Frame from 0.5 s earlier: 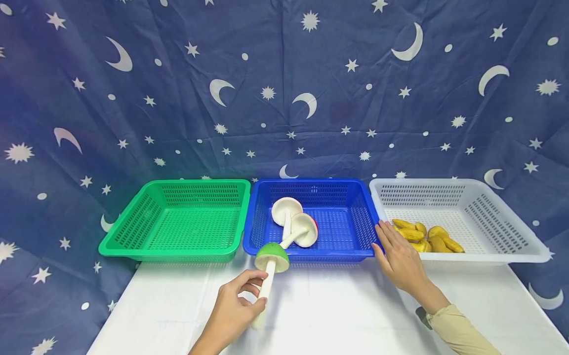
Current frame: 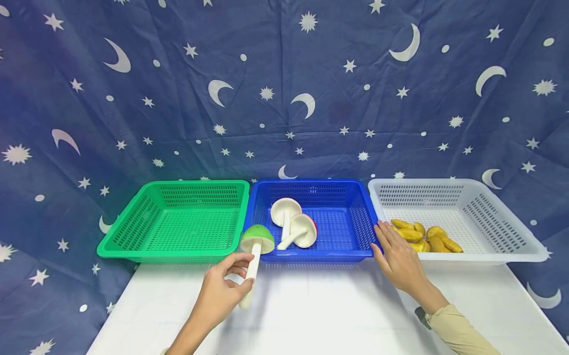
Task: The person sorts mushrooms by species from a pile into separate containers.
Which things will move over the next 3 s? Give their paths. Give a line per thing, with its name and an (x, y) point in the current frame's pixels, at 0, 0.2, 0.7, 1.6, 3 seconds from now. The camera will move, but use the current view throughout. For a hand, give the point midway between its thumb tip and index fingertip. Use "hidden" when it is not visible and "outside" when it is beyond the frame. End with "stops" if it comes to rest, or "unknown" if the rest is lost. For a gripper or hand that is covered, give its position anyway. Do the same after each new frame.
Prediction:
green-capped mushroom with white stem: (255, 253) (249, 246) (236, 230) (225, 206) (228, 219)
left hand: (253, 269) (247, 261) (235, 243) (225, 214) (227, 224)

